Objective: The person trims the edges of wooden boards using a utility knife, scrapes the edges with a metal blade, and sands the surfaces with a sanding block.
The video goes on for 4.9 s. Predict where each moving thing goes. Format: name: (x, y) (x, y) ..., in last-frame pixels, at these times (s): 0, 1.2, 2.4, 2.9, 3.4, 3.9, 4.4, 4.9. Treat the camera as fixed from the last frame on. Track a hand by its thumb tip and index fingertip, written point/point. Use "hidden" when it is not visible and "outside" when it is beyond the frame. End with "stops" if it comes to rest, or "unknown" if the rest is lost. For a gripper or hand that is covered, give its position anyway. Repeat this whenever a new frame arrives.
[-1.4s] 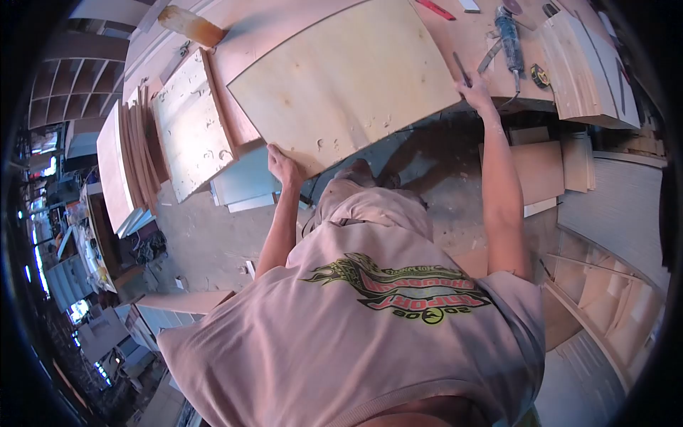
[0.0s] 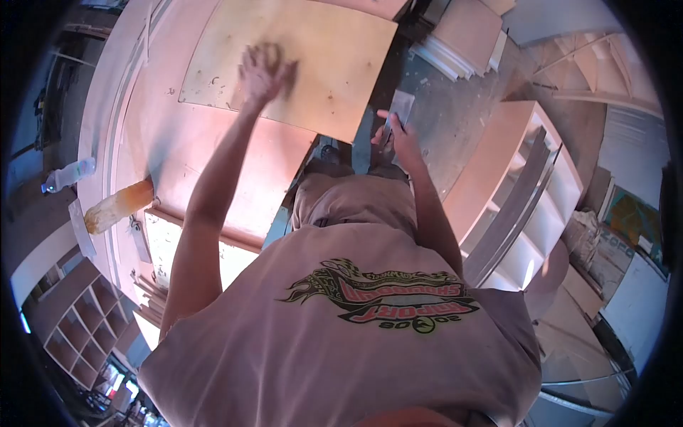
pale plywood board: (290, 62) (287, 78) stops
flat slotted metal blade: (397, 120) (372, 95) (358, 128) (413, 116) (413, 117) (364, 95) (389, 84) (387, 61)
left hand: (287, 62)/(259, 42) (334, 91)/(302, 56) (330, 88)/(302, 53) (330, 90)/(305, 55) (374, 11)/(366, 5) (369, 11)/(360, 8) (371, 11)/(367, 7) (365, 15)/(364, 7)
right hand: (388, 115)/(380, 119) (367, 94)/(374, 78) (352, 130)/(355, 115) (414, 133)/(420, 123) (437, 83)/(425, 85) (401, 64)/(396, 74) (417, 53)/(407, 60) (408, 29)/(401, 39)

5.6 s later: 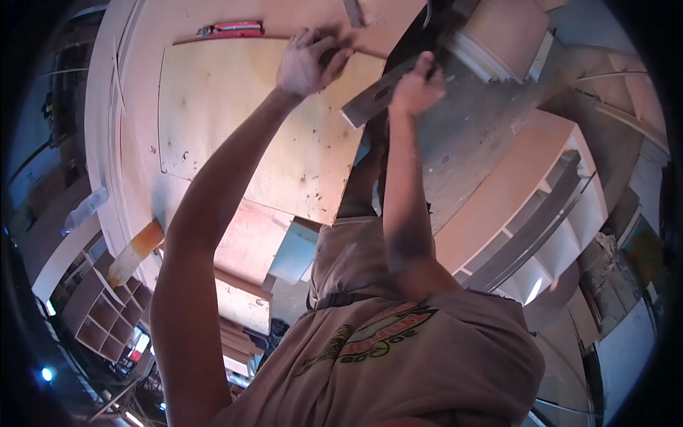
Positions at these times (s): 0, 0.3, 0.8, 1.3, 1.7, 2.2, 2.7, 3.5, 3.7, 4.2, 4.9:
pale plywood board: (265, 120) (265, 120) (258, 114) (265, 104) (235, 154) (240, 186) (265, 156) (275, 202) stops
flat slotted metal blade: (384, 92) (447, 131) outside outside (202, 28) (281, 98) (361, 183) (316, 215) (325, 230) (306, 237) (306, 246)
left hand: (348, 55)/(337, 46) (345, 47)/(328, 16) (325, 208)/(318, 208) (347, 172)/(349, 161) (278, 237)/(280, 243) (236, 290)/(240, 279) (208, 228)/(222, 223) (270, 207)/(248, 182) (272, 208)/(248, 177) (270, 209)/(245, 181) (268, 208)/(242, 180)
right hand: (427, 50)/(415, 56) (410, 68)/(424, 79) outside (287, 15)/(297, 12) (194, 56)/(198, 48) (277, 138)/(280, 111) (341, 176)/(359, 165) (308, 226)/(315, 214) (312, 234)/(318, 224) (301, 245)/(306, 232) (298, 257)/(305, 241)

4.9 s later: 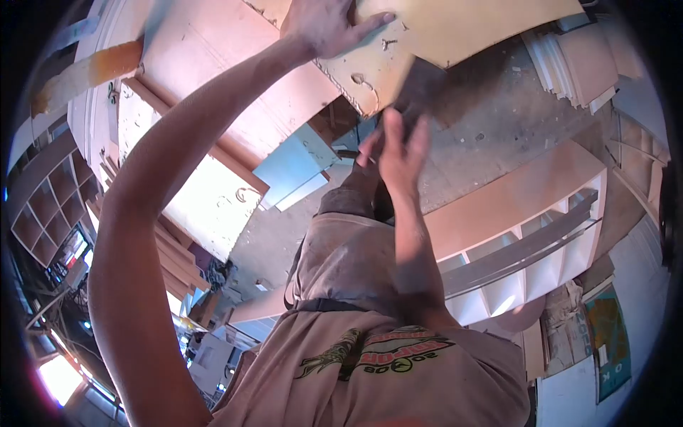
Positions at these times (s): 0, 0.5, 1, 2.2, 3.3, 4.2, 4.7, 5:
flat slotted metal blade: (411, 101) (507, 175) (472, 133) (492, 69) (547, 36) (556, 14) (552, 9) (553, 17)
left hand: (392, 15)/outside (388, 19)/outside outside outside (511, 7)/outside (508, 8)/outside unknown
right hand: (392, 112)/(404, 99) (521, 155)/(518, 155) (533, 131)/(517, 116) (548, 86)/(531, 74) (578, 46)/(567, 40) (591, 25)/(580, 23) (585, 18)/(574, 14) (587, 25)/(575, 21)

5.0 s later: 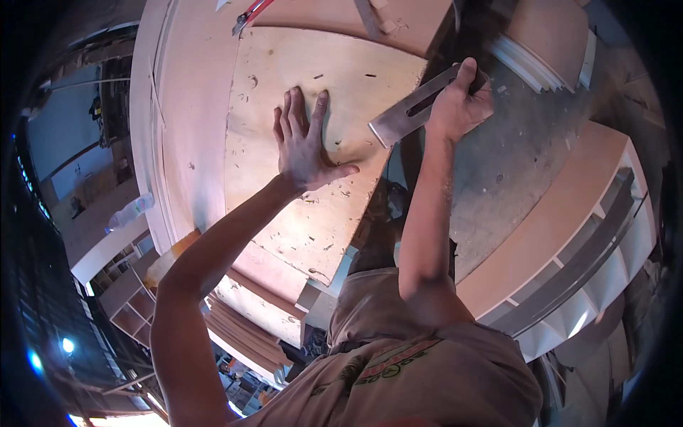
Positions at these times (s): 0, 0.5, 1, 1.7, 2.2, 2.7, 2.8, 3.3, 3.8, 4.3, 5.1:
pale plywood board: (312, 141) (312, 141) (312, 141) (325, 141) (314, 162) (292, 174) (302, 238) stops
flat slotted metal blade: (423, 107) (406, 102) (404, 92) (510, 155) (470, 184) (487, 205) (466, 228) (363, 236) (346, 237) (338, 248) (446, 307)
right hand: (466, 62)/(455, 69) (456, 50)/(446, 60) (463, 51)/(450, 61) (525, 181)/(527, 174) (471, 210)/(471, 186) (477, 212)/(481, 203) (453, 233)/(458, 220) (351, 244)/(360, 227) (341, 248)/(350, 234) (330, 255)/(340, 244) (467, 333)/(476, 318)

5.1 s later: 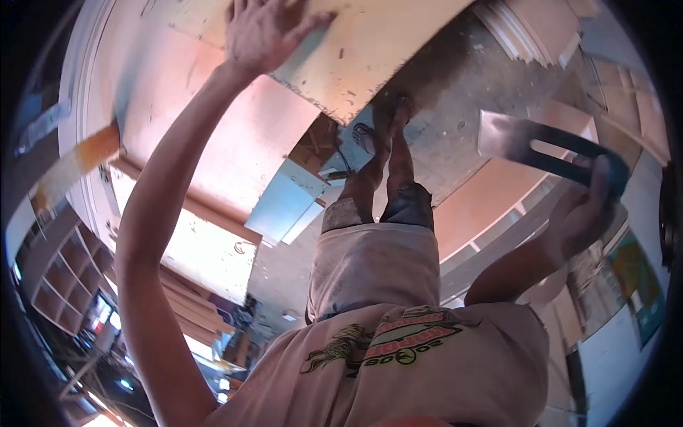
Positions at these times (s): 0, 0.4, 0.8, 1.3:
flat slotted metal blade: (550, 149) (443, 105) (412, 72) (426, 46)
right hand: (593, 163)/(593, 147) (491, 85)/(473, 79) (477, 57)/(470, 54) (477, 35)/(465, 34)

